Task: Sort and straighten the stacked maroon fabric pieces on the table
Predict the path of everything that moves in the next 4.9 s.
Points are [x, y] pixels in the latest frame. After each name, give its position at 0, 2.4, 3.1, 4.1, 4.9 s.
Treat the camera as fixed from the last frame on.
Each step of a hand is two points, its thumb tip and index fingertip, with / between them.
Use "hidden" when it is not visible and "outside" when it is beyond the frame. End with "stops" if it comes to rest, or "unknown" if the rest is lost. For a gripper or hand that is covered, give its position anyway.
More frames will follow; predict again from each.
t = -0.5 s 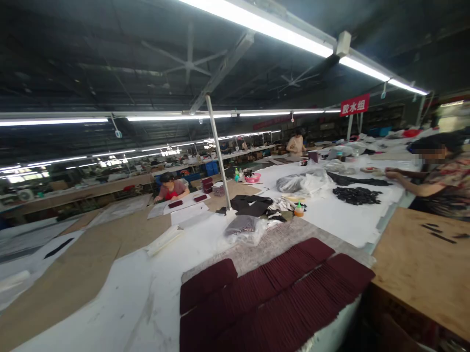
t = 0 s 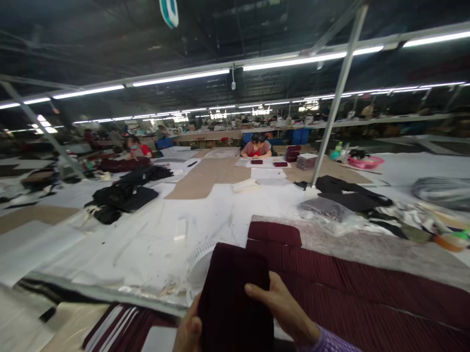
stack of maroon fabric pieces: [235, 298] [212, 335] [248, 308] [264, 304] [262, 304]
right hand: [246, 285]/[236, 274] [220, 310]/[223, 308] [263, 291]/[262, 270] [275, 292]/[270, 282] [276, 291]/[272, 288]

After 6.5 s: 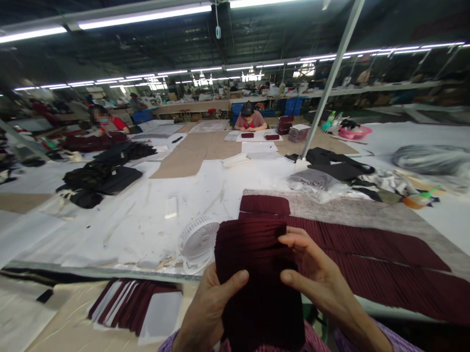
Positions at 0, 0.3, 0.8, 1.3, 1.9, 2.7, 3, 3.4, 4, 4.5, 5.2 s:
stack of maroon fabric pieces: [260, 282] [257, 280] [260, 275] [256, 279] [241, 260] [240, 244] stops
fanned bundle of maroon fabric pieces: hidden hidden hidden hidden hidden [339, 260] [313, 226] [282, 201] [284, 205] [284, 203] [282, 200]
left hand: [251, 270]/[248, 243] [251, 272]/[249, 246] [252, 262]/[245, 234] [251, 266]/[248, 242] [249, 251]/[250, 242] unknown
right hand: [279, 269]/[278, 245] [281, 271]/[275, 251] [272, 260]/[262, 254] [273, 263]/[274, 236] [272, 267]/[269, 267] [322, 242]/[325, 243] [308, 210]/[309, 213] [275, 195]/[276, 196] [276, 198]/[276, 196] [276, 198]/[274, 195] [277, 200]/[272, 203]

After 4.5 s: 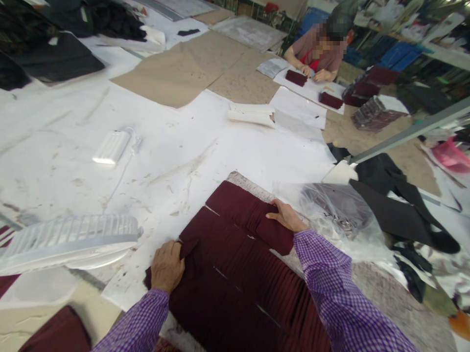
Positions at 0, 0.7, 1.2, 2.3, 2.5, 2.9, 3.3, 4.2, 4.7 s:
right hand: [268, 213]/[269, 206] [265, 223]/[255, 222] [262, 228]/[252, 227] [269, 210]/[261, 204] [269, 210]/[263, 205] [268, 213]/[269, 213] [278, 216]/[281, 215] [278, 217]/[287, 218] [279, 217]/[286, 219]

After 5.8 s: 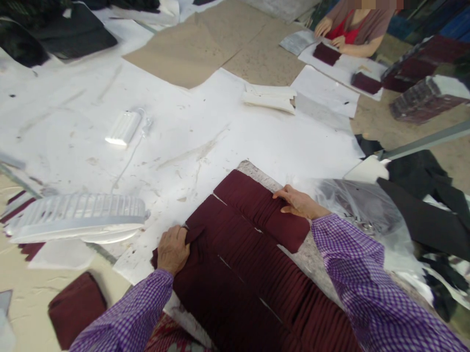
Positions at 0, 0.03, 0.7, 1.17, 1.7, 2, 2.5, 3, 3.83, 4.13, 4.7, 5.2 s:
right hand: [285, 209]/[275, 199] [285, 209]/[275, 199] [292, 216]/[296, 217] [293, 219]/[301, 222] [293, 218]/[302, 222] [295, 218]/[294, 211] [287, 210]/[280, 204] [294, 217]/[297, 217] [296, 217]/[293, 209] [290, 211]/[283, 205] [296, 220]/[299, 216] [297, 221]/[305, 227]

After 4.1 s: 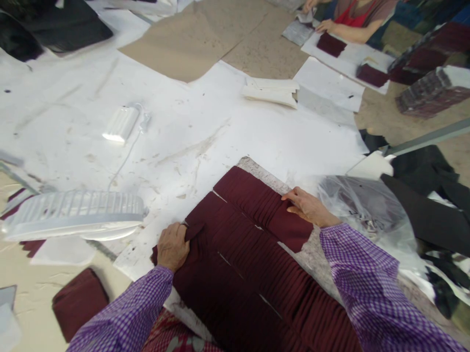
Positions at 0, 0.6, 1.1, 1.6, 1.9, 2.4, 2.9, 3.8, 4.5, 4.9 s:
fanned bundle of maroon fabric pieces: [286, 221] [287, 221] [288, 221] [288, 221] [287, 220] [286, 220] [284, 223] [284, 222] [289, 221] [293, 228]
right hand: [291, 207]/[284, 201] [297, 217]/[299, 213] [297, 218]/[306, 225] [298, 217]/[303, 221] [297, 217]/[300, 219] [297, 218]/[299, 219] [296, 217]/[299, 219] [296, 216]/[298, 200] [224, 192]/[232, 176] [281, 207]/[293, 195]

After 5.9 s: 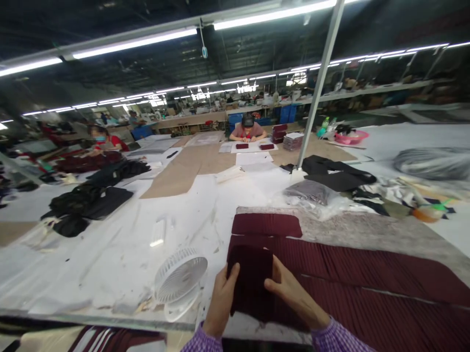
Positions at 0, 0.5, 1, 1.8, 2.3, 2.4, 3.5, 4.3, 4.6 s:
stack of maroon fabric pieces: [250, 281] [279, 311] outside outside outside [297, 351] [284, 341] [283, 315] [291, 284]
left hand: [238, 263]/[241, 258] [269, 283]/[272, 266] [289, 318]/[284, 284] [291, 322]/[290, 284] [288, 321]/[289, 286] [287, 318]/[288, 284] [278, 317]/[277, 281] [275, 287]/[274, 265] [265, 268]/[267, 263]
right hand: [268, 282]/[260, 250] [291, 286]/[298, 257] outside/[338, 311] [329, 333]/[329, 298] [330, 346]/[325, 318] [324, 341]/[314, 321] [315, 327]/[315, 326] [302, 293]/[297, 266] [306, 269]/[298, 268]

